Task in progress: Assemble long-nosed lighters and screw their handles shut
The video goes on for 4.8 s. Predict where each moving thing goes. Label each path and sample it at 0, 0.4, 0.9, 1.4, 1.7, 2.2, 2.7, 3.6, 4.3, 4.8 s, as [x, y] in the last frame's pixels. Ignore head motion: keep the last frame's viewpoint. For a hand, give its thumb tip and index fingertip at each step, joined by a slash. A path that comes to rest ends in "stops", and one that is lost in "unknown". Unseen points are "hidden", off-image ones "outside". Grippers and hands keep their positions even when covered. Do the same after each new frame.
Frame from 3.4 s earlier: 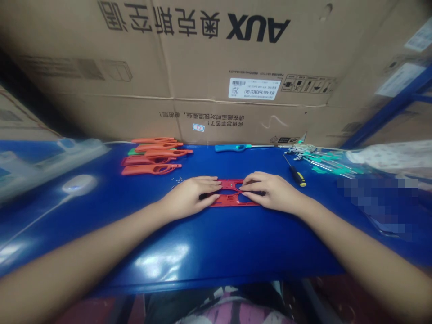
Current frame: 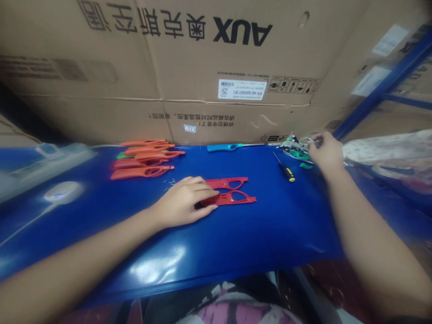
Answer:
red lighter handle half: [228, 199] [228, 199] [228, 199] [228, 199] [228, 199] [228, 199] [228, 199] [228, 199] [220, 204] [222, 203]
metal lighter nozzle tube with wires: hidden hidden hidden hidden [313, 140] [313, 142] [312, 147] [291, 169] [268, 174] [259, 181]
left hand: [214, 205]/[220, 196] [232, 197]/[239, 188] [291, 147]/[291, 140] unknown
right hand: [309, 143]/[310, 140] [302, 147]/[304, 146] [299, 146]/[299, 147] [302, 147]/[300, 149] [308, 138]/[305, 140] [307, 138]/[304, 141] [306, 144]/[303, 147] [273, 151]/[265, 156] [254, 172]/[245, 168] [246, 181]/[248, 178]

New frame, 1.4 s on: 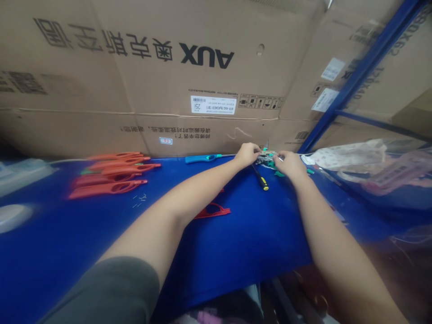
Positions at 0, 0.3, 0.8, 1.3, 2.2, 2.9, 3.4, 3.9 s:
red lighter handle half: [208, 212] [208, 212] [208, 212] [208, 212] [208, 212] [198, 218] stops
metal lighter nozzle tube with wires: hidden [283, 151] [282, 153] [283, 157] [257, 180] [237, 186] [229, 194] [227, 196]
right hand: [274, 157]/[273, 159] [278, 149]/[276, 151] [277, 149]/[275, 152] [277, 155]/[275, 157] [240, 164]/[235, 169] [223, 186]/[216, 181] [216, 194]/[219, 191] [216, 198]/[218, 195]

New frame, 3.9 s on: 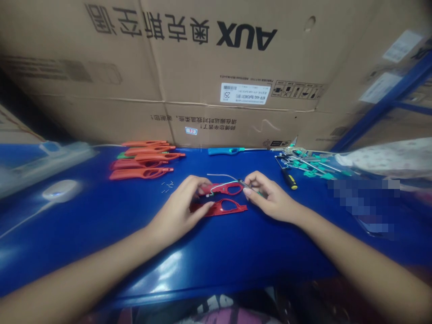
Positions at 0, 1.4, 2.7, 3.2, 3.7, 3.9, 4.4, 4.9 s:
metal lighter nozzle tube with wires: [257, 191] [261, 202] [263, 202] [262, 202] [259, 203] stops
left hand: [211, 202]/[212, 188] [209, 197]/[212, 194] [213, 209]/[221, 205] stops
right hand: [245, 191]/[246, 189] [250, 204]/[243, 206] [252, 205]/[254, 208] [251, 203]/[257, 210] [253, 203]/[257, 209] [251, 203]/[258, 210] [253, 205]/[254, 208] [228, 213]/[226, 212]

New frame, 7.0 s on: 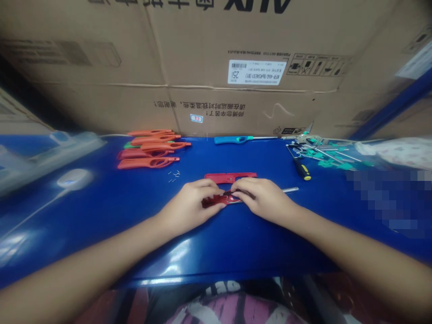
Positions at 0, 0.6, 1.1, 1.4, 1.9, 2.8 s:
metal lighter nozzle tube with wires: [273, 193] [273, 192] [272, 192] [273, 196] [262, 200] hidden
left hand: [224, 205]/[228, 196] [225, 204]/[230, 197] [225, 204]/[228, 198] [220, 205]/[226, 197] [219, 204]/[225, 198] [220, 205]/[229, 205]
right hand: [236, 193]/[231, 194] [239, 194]/[236, 195] [238, 194]/[234, 195] [238, 194]/[237, 198] [239, 204]/[238, 204] [242, 198]/[241, 202]

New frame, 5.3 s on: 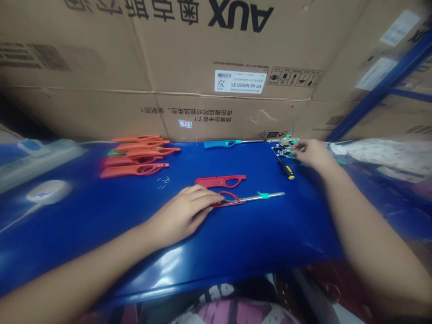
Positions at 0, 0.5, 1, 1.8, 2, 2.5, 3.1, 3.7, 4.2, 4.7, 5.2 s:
red lighter handle half: [219, 202] [217, 202] [218, 203] [217, 202] [217, 202] [216, 202] [217, 205] [215, 207] [215, 208] [210, 213] [211, 215]
green plastic lighter trigger: [295, 147] [261, 169] [254, 173] [241, 183] [228, 196] [224, 194] [225, 201] [221, 203] [220, 203] [217, 208] [217, 209]
left hand: [211, 208]/[226, 201] [214, 204]/[224, 198] [217, 201]/[220, 198] [215, 202]/[221, 202] [215, 203]/[217, 204] [215, 202]/[214, 204] [215, 211]/[215, 213] [213, 213]/[216, 213] [213, 212]/[215, 213] [208, 207]/[213, 208] [210, 211]/[213, 209]
right hand: [293, 152]/[290, 152] [259, 166]/[262, 167] [251, 171]/[251, 172] [246, 186]/[249, 189] [237, 198]/[238, 200] [234, 198]/[236, 201] [238, 200]/[233, 203] [231, 203]/[232, 207] [229, 204]/[230, 209] [228, 211]/[230, 215] [227, 214]/[230, 217]

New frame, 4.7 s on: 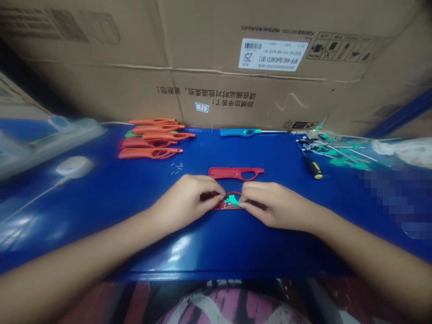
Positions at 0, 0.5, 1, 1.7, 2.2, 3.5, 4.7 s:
red lighter handle half: [223, 204] [224, 206] [223, 208] [221, 210] [215, 214] [213, 217] [212, 218]
green plastic lighter trigger: [232, 201] [231, 201] [231, 201] [231, 203] [229, 207] [228, 212] hidden
left hand: [222, 199]/[227, 200] [223, 203]/[227, 201] [222, 203]/[226, 201] [220, 205]/[225, 201] [218, 213]/[224, 206] [224, 205]/[231, 204] [224, 206]/[229, 208]
right hand: [243, 205]/[245, 210] [242, 208]/[244, 211] [247, 207]/[245, 213] [250, 207]/[247, 214] [250, 212]/[243, 217] [233, 219]/[228, 215] [230, 215]/[224, 217]

